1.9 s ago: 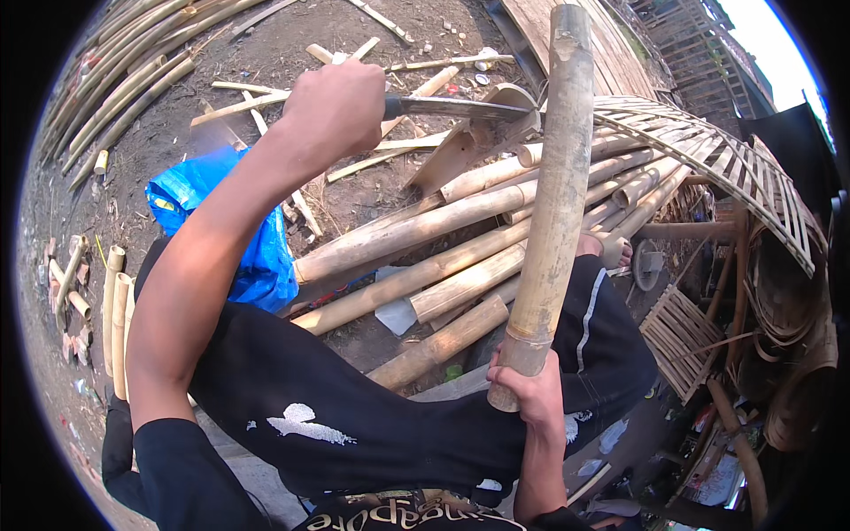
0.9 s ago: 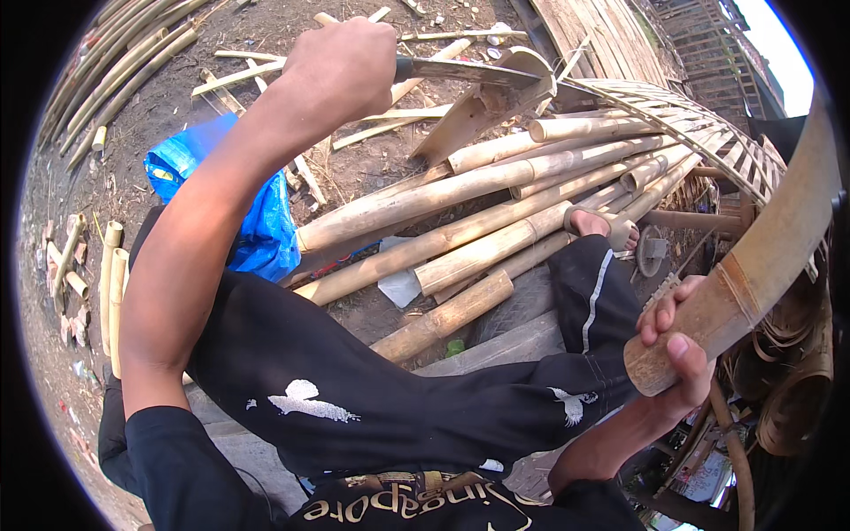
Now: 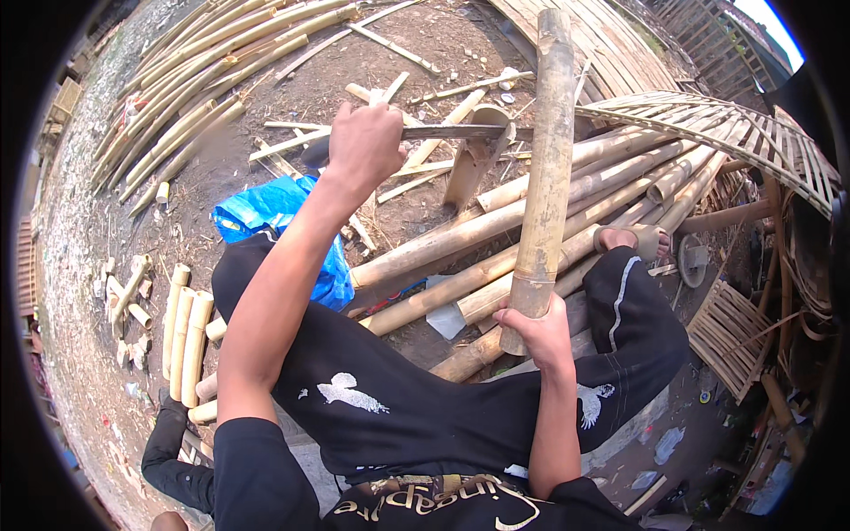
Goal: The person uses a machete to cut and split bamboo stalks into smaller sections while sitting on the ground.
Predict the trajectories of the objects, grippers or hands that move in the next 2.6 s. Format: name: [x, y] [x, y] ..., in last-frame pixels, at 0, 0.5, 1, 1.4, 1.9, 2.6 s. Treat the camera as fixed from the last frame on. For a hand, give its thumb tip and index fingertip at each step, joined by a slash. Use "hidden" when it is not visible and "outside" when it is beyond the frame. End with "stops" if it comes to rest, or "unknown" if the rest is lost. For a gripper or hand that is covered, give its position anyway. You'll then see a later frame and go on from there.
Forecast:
machete with dark handle: [436, 131] [430, 130] [423, 111] [485, 80] [486, 87] [459, 87]
thick bamboo club: [550, 179] [540, 178] [536, 181] [576, 180] [582, 169] [810, 369]
wide split bamboo section: [475, 157] [472, 158] [462, 145] [511, 122] [508, 123] [489, 125]
left hand: [392, 147]/[385, 134] [376, 159]/[349, 144] [359, 127]/[350, 124] [432, 75]/[423, 74] [433, 90]/[423, 85] [398, 119]/[386, 119]
right hand: [504, 312]/[511, 299] [492, 311]/[500, 308] [495, 305]/[492, 303] [532, 274]/[532, 274] [542, 263]/[542, 264] [788, 347]/[799, 310]

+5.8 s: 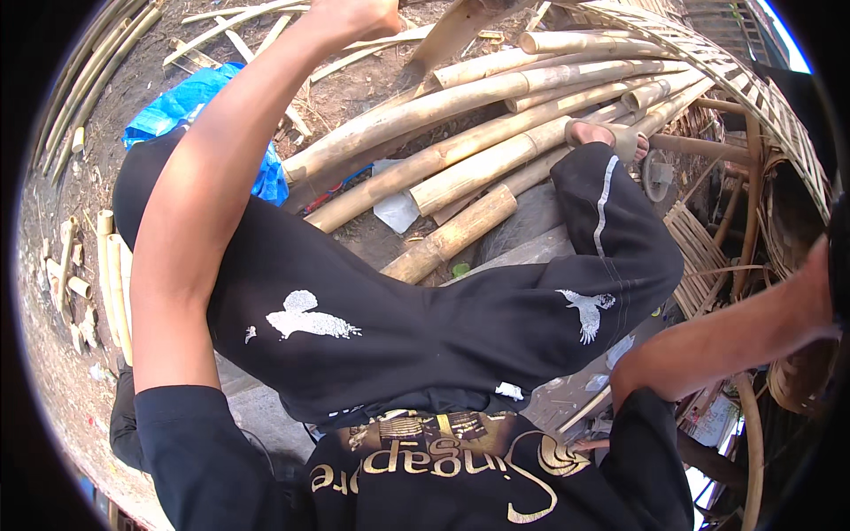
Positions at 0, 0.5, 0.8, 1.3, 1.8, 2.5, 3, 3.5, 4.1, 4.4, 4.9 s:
machete with dark handle: hidden [435, 11] [430, 2] [419, 9] [424, 12] [425, 10] [423, 12] [410, 4] [407, 17] [427, 16] [422, 29]
thick bamboo club: hidden [588, 54] hidden [538, 49] [754, 181] [529, 62] [515, 55] [509, 36] outside hidden [691, 21]
wide split bamboo section: [452, 33] [474, 11] [470, 5] outside [474, 1] outside outside outside [469, 3] [486, 4] [491, 0]
left hand: [377, 19]/[362, 16] [383, 32]/[377, 21] [382, 28]/[376, 18] [370, 33]/[365, 22] [375, 35]/[367, 29] [376, 33]/[372, 28] [381, 36]/[371, 30] [378, 36]/[360, 31] [365, 34]/[362, 26] [382, 32]/[381, 28] [386, 46]/[384, 45]
right hand: [778, 154]/[777, 147] [557, 142]/[548, 144] [787, 130]/[780, 117] [505, 149]/[509, 151] [614, 120]/[625, 121] [525, 148]/[492, 145] [480, 149]/[471, 144] [533, 145]/[460, 115] [681, 37]/[664, 42] [759, 70]/[771, 73] [632, 126]/[629, 123]

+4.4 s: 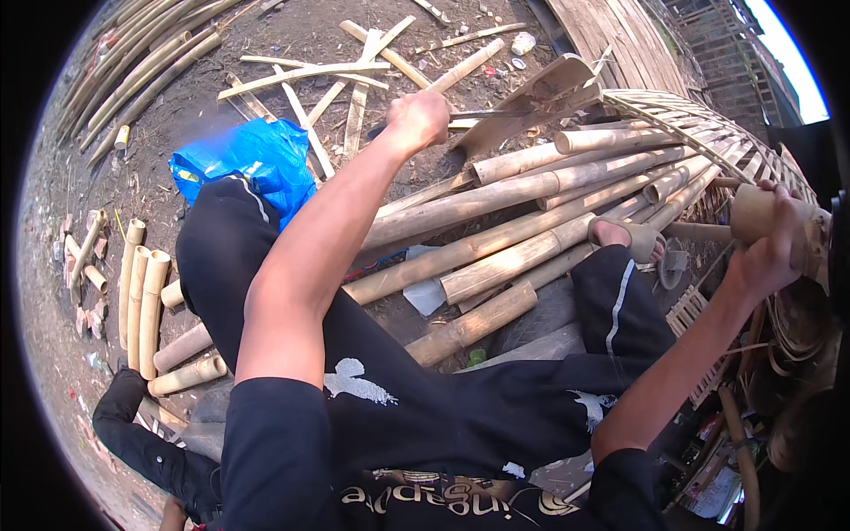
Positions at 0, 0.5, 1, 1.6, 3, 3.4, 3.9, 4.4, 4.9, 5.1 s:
machete with dark handle: [471, 115] [464, 125] [444, 150] [434, 138] [440, 159] [446, 160] [435, 178] [422, 198] [472, 149] [423, 93]
thick bamboo club: [813, 239] [705, 144] [519, 224] [750, 249] [669, 140] [515, 189] [620, 156] [566, 201] [508, 229] [508, 229]
wide split bamboo section: [525, 106] [528, 100] [521, 164] [501, 88] [517, 96] [526, 104] [470, 84] [419, 67] stops
narrow pale bamboo strip: hidden hidden hidden hidden hidden hidden [369, 183] [382, 161] [418, 160] [418, 160]
left hand: [429, 127]/[428, 122] [430, 138]/[428, 136] [412, 147]/[410, 147] [410, 155]/[406, 153] [420, 171]/[416, 167] [424, 173]/[417, 167] [420, 185]/[414, 185] [455, 181]/[442, 184] [467, 181]/[448, 189] [400, 141]/[381, 146]
right hand: [760, 187]/[772, 182] [641, 250]/[640, 245] [491, 297]/[496, 294] [642, 217]/[652, 219] [600, 211]/[602, 208] [522, 253]/[538, 253] [591, 210]/[593, 212] [543, 274]/[548, 275] [563, 211]/[580, 214] [484, 113]/[485, 113]

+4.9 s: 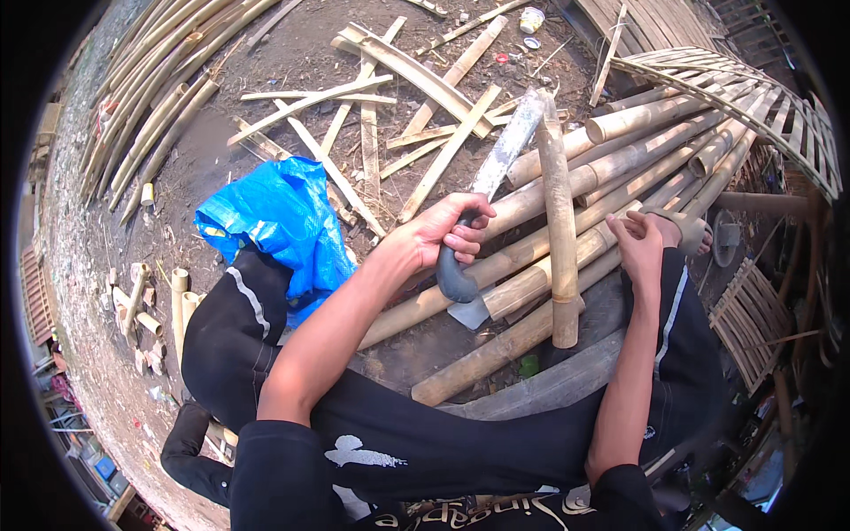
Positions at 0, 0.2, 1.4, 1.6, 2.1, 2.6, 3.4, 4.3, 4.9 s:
machete with dark handle: [494, 170] [428, 113] [566, 51] [496, 55] [444, 68] [380, 76] [356, 90] [338, 95] [343, 81]
wide split bamboo section: [414, 80] [414, 80] [643, 160] [680, 170] [692, 192] [580, 241] [522, 239] [571, 240] [508, 188]
narrow pale bamboo strip: [452, 150] [452, 150] [452, 150] [452, 150] [452, 150] [452, 150] [431, 162] [393, 151] [389, 142]
left hand: [494, 207]/[473, 219] [414, 173]/[393, 183] [528, 130]/[474, 159] [450, 162]/[397, 192] [423, 143]/[386, 177] [372, 142]/[337, 177] [342, 164]/[315, 201] [333, 163]/[303, 197] [324, 161]/[298, 193]
right hand: [608, 219]/[628, 216] [508, 113]/[509, 111] [649, 123]/[649, 117] [691, 130]/[691, 123] [745, 164]/[744, 160] [626, 217]/[623, 203] [565, 239]/[554, 227] [614, 270]/[601, 248] [545, 208]/[539, 195]

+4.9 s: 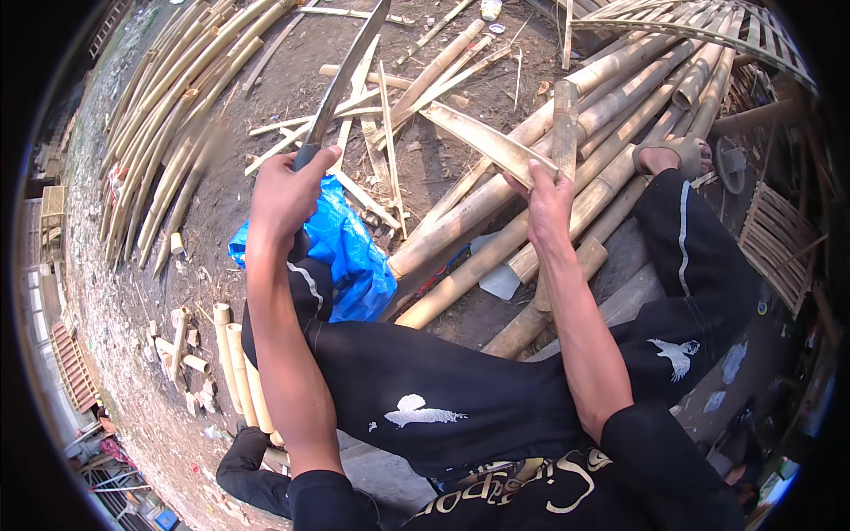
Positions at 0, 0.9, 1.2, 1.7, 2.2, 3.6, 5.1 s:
machete with dark handle: [339, 86] [293, 106] [342, 94] [353, 91] [353, 81] [360, 49] [465, 20]
wide split bamboo section: [491, 141] [470, 170] [495, 149] [544, 151] [512, 12] [499, 73] [482, 55]
narrow pale bamboo strip: [392, 146] [383, 151] [422, 121] [462, 106] [436, 76] [381, 44] [381, 44]
broad tan bamboo slat: [436, 69] [408, 64] [399, 52] stops
left hand: [337, 150]/[320, 179] [309, 154]/[292, 184] [343, 152]/[326, 186] [346, 154]/[329, 187] [343, 146]/[324, 179] [357, 119]/[337, 157] [449, 89]/[425, 121]
right hand: [534, 157]/[527, 149] [530, 180]/[515, 161] [549, 149]/[545, 135] [593, 144]/[587, 135] [552, 36]/[549, 31] [502, 34]/[511, 20] [511, 77]/[541, 67]

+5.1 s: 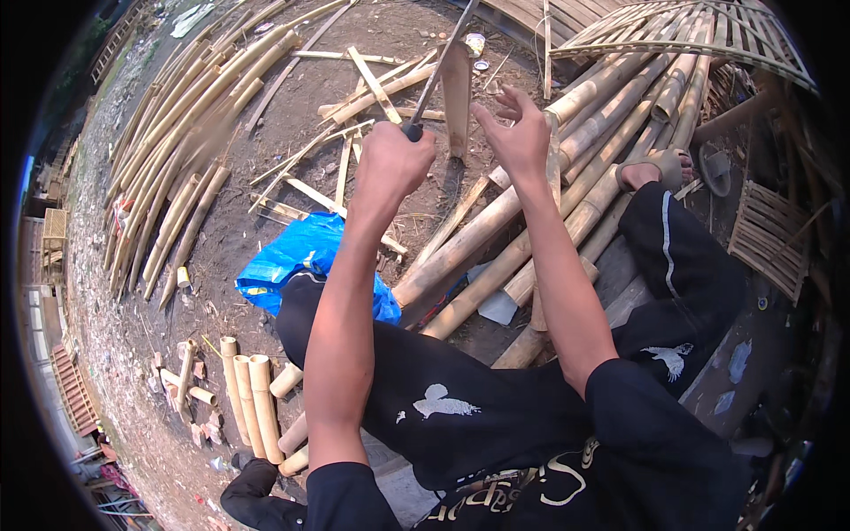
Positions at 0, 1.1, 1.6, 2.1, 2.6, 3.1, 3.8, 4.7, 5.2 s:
machete with dark handle: [438, 69] [468, 68] [469, 88] [455, 100] [434, 148] [443, 137] [437, 161] [443, 153] [449, 148]
thick bamboo club: [551, 212] hidden [585, 125] [561, 150] [539, 172] [584, 121] outside outside [527, 142]
wide split bamboo section: [456, 100] [465, 85] [471, 92] [466, 96] [453, 100] [466, 91] [467, 75] [480, 74] [481, 66]
left hand: [428, 134]/[409, 165] [453, 144]/[447, 144] [446, 157]/[439, 154] [433, 163]/[424, 162] [420, 192]/[413, 189] [425, 173]/[421, 171] [427, 188]/[424, 186] [429, 175]/[430, 175] [439, 166]/[438, 165]

